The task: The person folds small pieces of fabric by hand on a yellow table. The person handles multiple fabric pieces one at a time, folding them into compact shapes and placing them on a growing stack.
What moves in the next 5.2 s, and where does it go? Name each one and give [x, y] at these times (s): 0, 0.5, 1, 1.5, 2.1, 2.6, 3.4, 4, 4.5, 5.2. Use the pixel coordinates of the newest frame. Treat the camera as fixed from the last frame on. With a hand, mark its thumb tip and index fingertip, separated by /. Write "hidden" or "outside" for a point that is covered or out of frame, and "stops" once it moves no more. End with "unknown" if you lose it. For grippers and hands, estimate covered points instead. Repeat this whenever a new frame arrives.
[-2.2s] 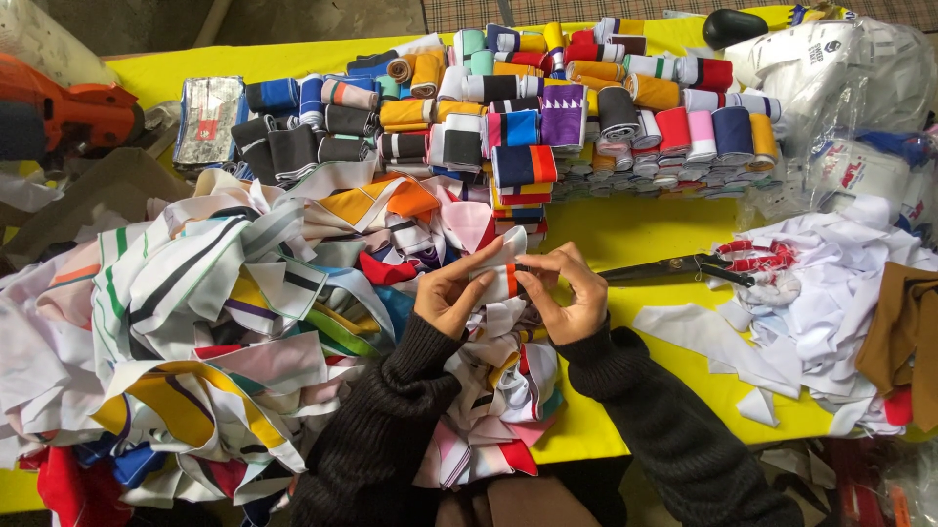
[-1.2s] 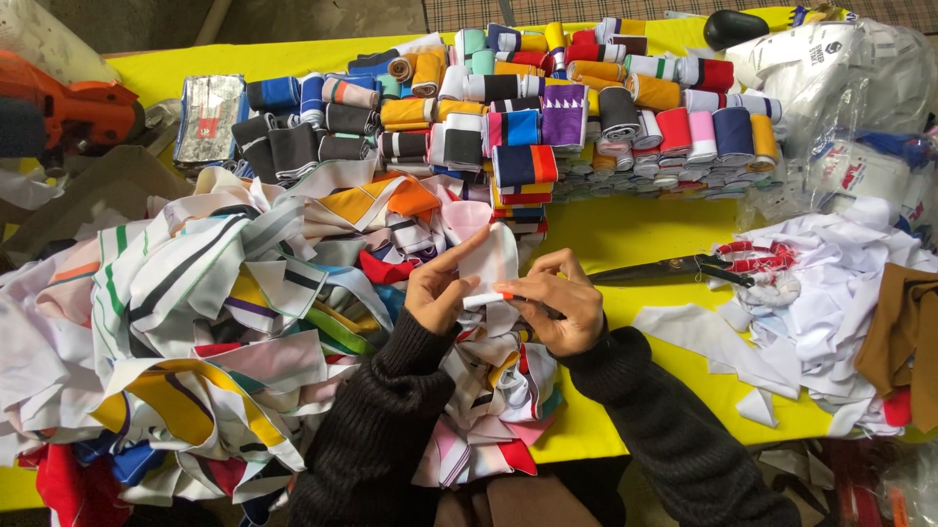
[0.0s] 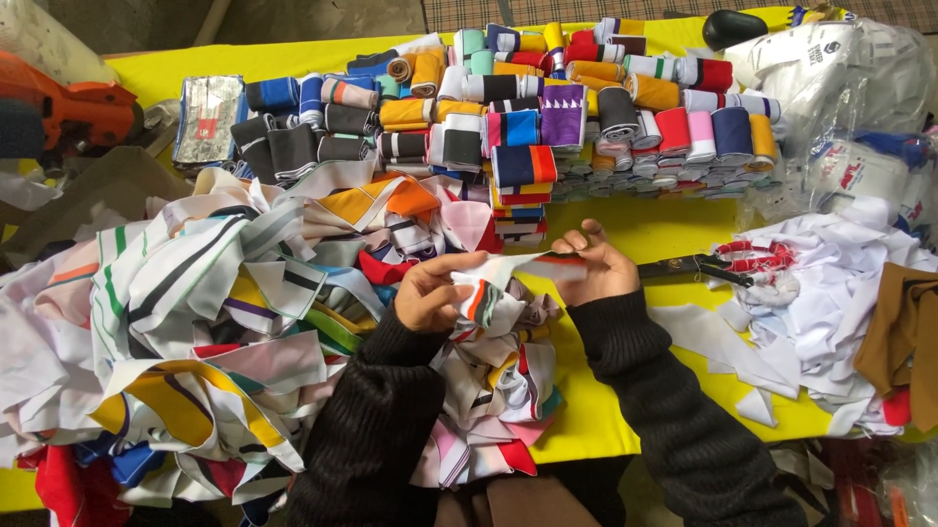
white fabric strip with orange and black stripes: [490, 293] [502, 293] [499, 291] [485, 274] [482, 283] [495, 277] stops
left hand: [471, 290]/[478, 251] [501, 292]/[504, 233] [496, 290]/[506, 262] [481, 268]/[478, 232] [474, 277]/[486, 238] [499, 286]/[497, 236] [480, 267]/[473, 228] [472, 277]/[480, 234] [496, 284]/[491, 239] [486, 273]/[481, 237]
right hand: [583, 256]/[586, 223] [510, 283]/[523, 246] [524, 260]/[519, 249] [503, 292]/[490, 288] [495, 302]/[485, 304] [507, 283]/[506, 270] [509, 293]/[496, 259] [512, 291]/[505, 280] [511, 281]/[508, 257] [494, 292]/[494, 254]

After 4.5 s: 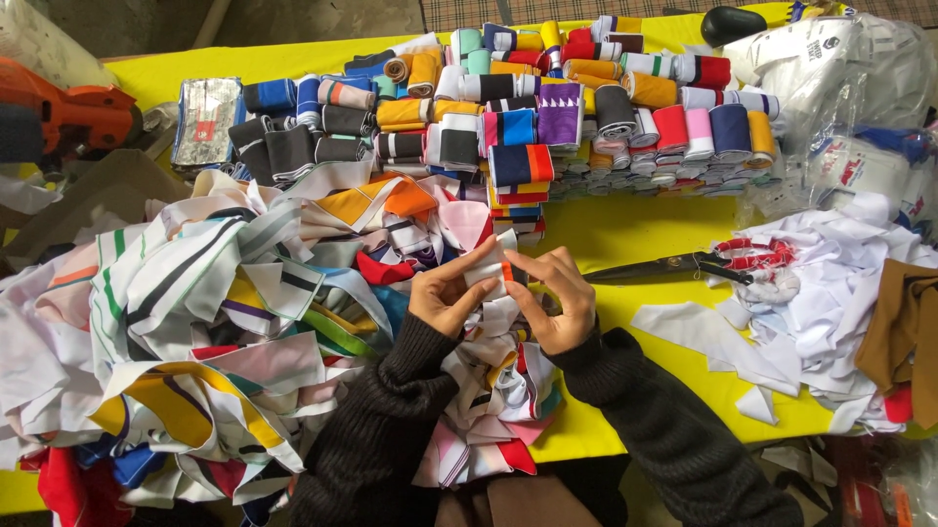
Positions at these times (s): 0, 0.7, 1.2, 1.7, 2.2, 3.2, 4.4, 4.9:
left hand: [496, 282]/[490, 236] [486, 270]/[481, 235] [488, 280]/[484, 238] [476, 266]/[487, 228] [503, 288]/[505, 245] [502, 289]/[497, 237] [488, 274]/[475, 230] [487, 278]/[474, 231]
right hand: [511, 279]/[507, 254] [494, 290]/[494, 252] [498, 295]/[490, 292] [510, 296]/[499, 291] [518, 278]/[509, 271] [518, 272]/[517, 261] [493, 307]/[526, 230] [515, 284]/[497, 278]

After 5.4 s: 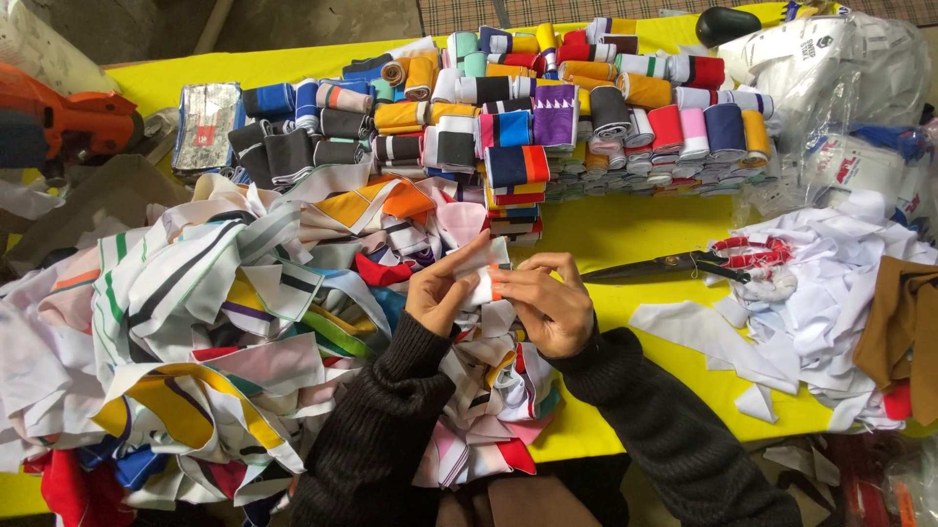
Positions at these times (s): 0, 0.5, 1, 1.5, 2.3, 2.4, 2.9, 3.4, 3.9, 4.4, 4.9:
white fabric strip with orange and black stripes: [484, 277] [491, 272] [491, 271] [472, 242] [451, 127] [452, 128] [455, 141] stops
pink and red fabric strip: [462, 222] [462, 222] [462, 222] [462, 222] [462, 222] [462, 222] [462, 222] [462, 222] [462, 222] [465, 244] [489, 292]
pale mauve fabric scrap: hidden hidden hidden hidden hidden hidden [483, 292] [502, 296] [531, 304] [514, 296] hidden
left hand: [478, 275]/[481, 236] [500, 284]/[498, 244] [494, 274]/[452, 210] [465, 249]/[424, 205] [441, 128]/[437, 118] [440, 127]/[438, 119] [462, 159]/[450, 174] [490, 297]/[485, 279] [494, 323]/[483, 315] [479, 287]/[479, 271] [490, 291]/[483, 271]
right hand: [503, 288]/[492, 291] [521, 269]/[517, 260] [509, 284]/[522, 274] [502, 278]/[519, 260] [508, 276]/[519, 266] [508, 275]/[519, 266] [503, 286]/[502, 274] [518, 276]/[515, 271] [558, 254]/[550, 287] [521, 275]/[523, 276] [502, 301]/[525, 312]

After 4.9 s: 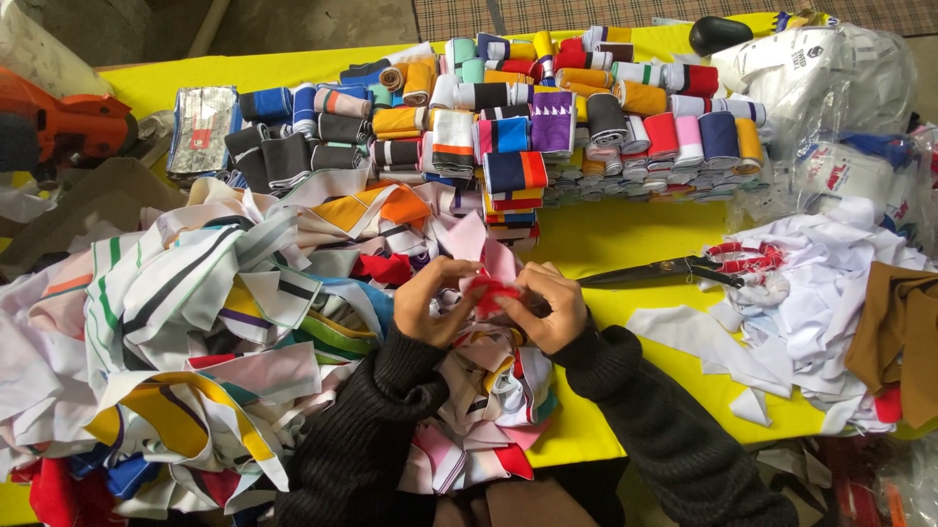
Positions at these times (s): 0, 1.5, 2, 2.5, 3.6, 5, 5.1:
left hand: [485, 286]/[478, 267] [475, 289]/[451, 310] [480, 284]/[478, 264] [475, 284]/[477, 253] [456, 261]/[478, 246] [470, 279]/[484, 237] [471, 278]/[487, 241]
right hand: [497, 297]/[519, 307] [488, 327]/[495, 288] [484, 305]/[489, 301] [494, 297]/[499, 281] [495, 299]/[491, 293] [482, 304]/[472, 303] [487, 304]/[478, 303]

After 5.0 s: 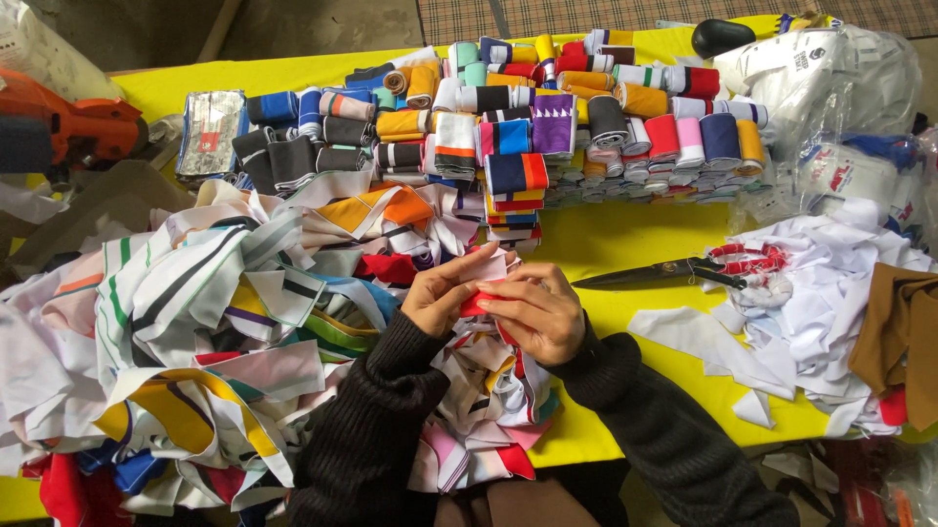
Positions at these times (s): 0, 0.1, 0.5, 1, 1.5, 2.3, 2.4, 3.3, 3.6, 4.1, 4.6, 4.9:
pink and red fabric strip: [482, 287] [485, 287] [496, 288] [502, 283] [500, 283] [491, 280] [492, 281] [500, 285] [501, 283] [498, 282] stops
left hand: [476, 283]/[489, 241] [476, 282]/[492, 246] [469, 276]/[485, 253] [501, 287]/[504, 243] [494, 277]/[496, 236] [487, 276]/[488, 242] [480, 271]/[488, 243] [475, 271]/[498, 243] [499, 283]/[505, 244] [496, 276]/[501, 236] [487, 269]/[488, 230] [489, 272]/[491, 233]
right hand: [487, 308]/[477, 307] [492, 308]/[483, 307] [504, 294]/[497, 290] [503, 284]/[504, 275] [514, 277]/[525, 257] [496, 300]/[488, 299] [498, 299]/[489, 298] [511, 280]/[507, 271] [505, 281]/[508, 274] [503, 283]/[509, 275] [491, 301]/[498, 271] [493, 298]/[483, 297]

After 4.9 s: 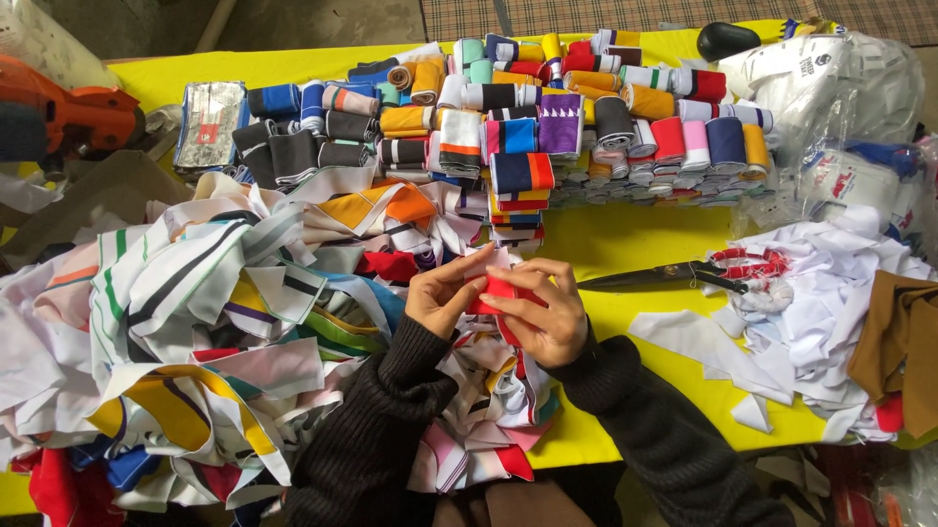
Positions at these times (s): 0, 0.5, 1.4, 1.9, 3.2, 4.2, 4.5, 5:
left hand: [490, 276]/[493, 237] [477, 270]/[494, 245] [490, 275]/[493, 241] [497, 277]/[498, 241] [480, 268]/[475, 234] [483, 278]/[487, 246] [478, 273]/[494, 250] [497, 282]/[506, 250]
right hand: [494, 303]/[485, 301] [509, 294]/[503, 286] [514, 283]/[519, 269] [510, 286]/[513, 276] [473, 331]/[510, 247] [497, 307]/[490, 300] [506, 299]/[498, 290] [515, 285]/[516, 271]

